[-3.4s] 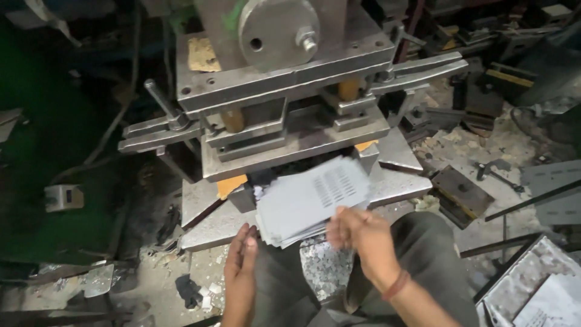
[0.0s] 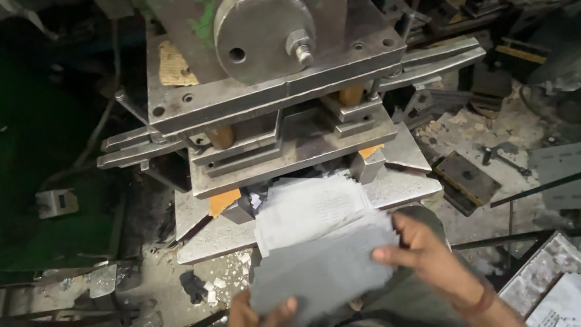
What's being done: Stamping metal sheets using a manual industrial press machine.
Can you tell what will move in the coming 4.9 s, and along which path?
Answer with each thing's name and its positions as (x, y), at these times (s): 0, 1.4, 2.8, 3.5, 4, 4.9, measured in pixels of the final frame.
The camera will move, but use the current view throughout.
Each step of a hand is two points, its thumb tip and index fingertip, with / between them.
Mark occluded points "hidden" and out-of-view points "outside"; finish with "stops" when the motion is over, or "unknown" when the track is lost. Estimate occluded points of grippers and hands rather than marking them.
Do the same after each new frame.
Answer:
stack of slotted grey metal sheets: (322, 271) (319, 201) (409, 225) outside outside hidden
stack of slotted grey metal sheets: (310, 211) (310, 211) (310, 211) (310, 211) (310, 211) (392, 215)
left hand: (293, 302)/(267, 287) (295, 222)/(248, 191) unknown
right hand: (376, 256)/(384, 248) (354, 214)/(376, 168) (469, 242)/(479, 223) outside outside (378, 210)/(369, 230)

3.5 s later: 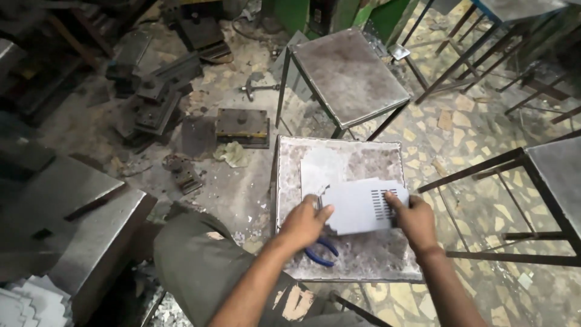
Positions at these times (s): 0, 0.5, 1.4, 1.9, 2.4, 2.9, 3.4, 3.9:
stack of slotted grey metal sheets: (363, 205) (374, 192) hidden hidden hidden hidden hidden hidden
stack of slotted grey metal sheets: (32, 306) (32, 306) (108, 315) outside outside (196, 314) (164, 265) (160, 271)
left hand: (327, 211)/(314, 204) (220, 284)/(221, 257) outside unknown
right hand: (384, 198)/(399, 198) (369, 197)/(387, 186) (61, 304)/(96, 314) (64, 326)/(80, 326) outside outside/(127, 288) (87, 313)/(56, 267) (66, 323)/(51, 240)

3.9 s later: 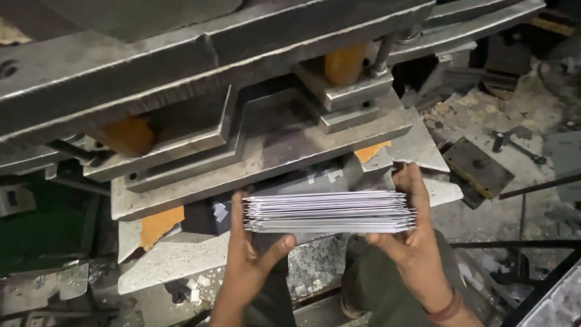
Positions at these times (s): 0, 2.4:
stack of slotted grey metal sheets: (327, 213) outside
left hand: (293, 242)/(240, 189) (412, 299)/(414, 273)
right hand: (365, 236)/(411, 167) outside

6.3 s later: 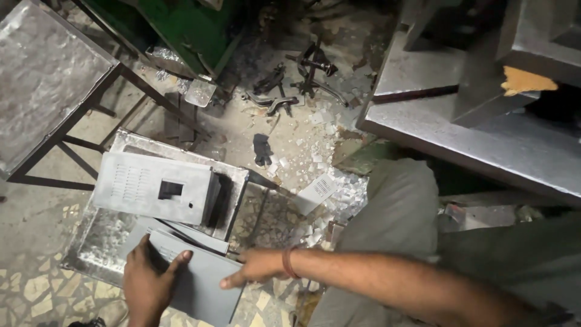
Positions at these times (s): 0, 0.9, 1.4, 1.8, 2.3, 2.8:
thick stack of darker vented metal sheets: (195, 275) (242, 290) (252, 300) (238, 262) (290, 257) (291, 249)
right hand: (226, 285)/(232, 270) (259, 301)/(258, 290) (277, 314)/(285, 299) outside/(273, 299) (326, 246)/(337, 171) (323, 236)/(325, 164)

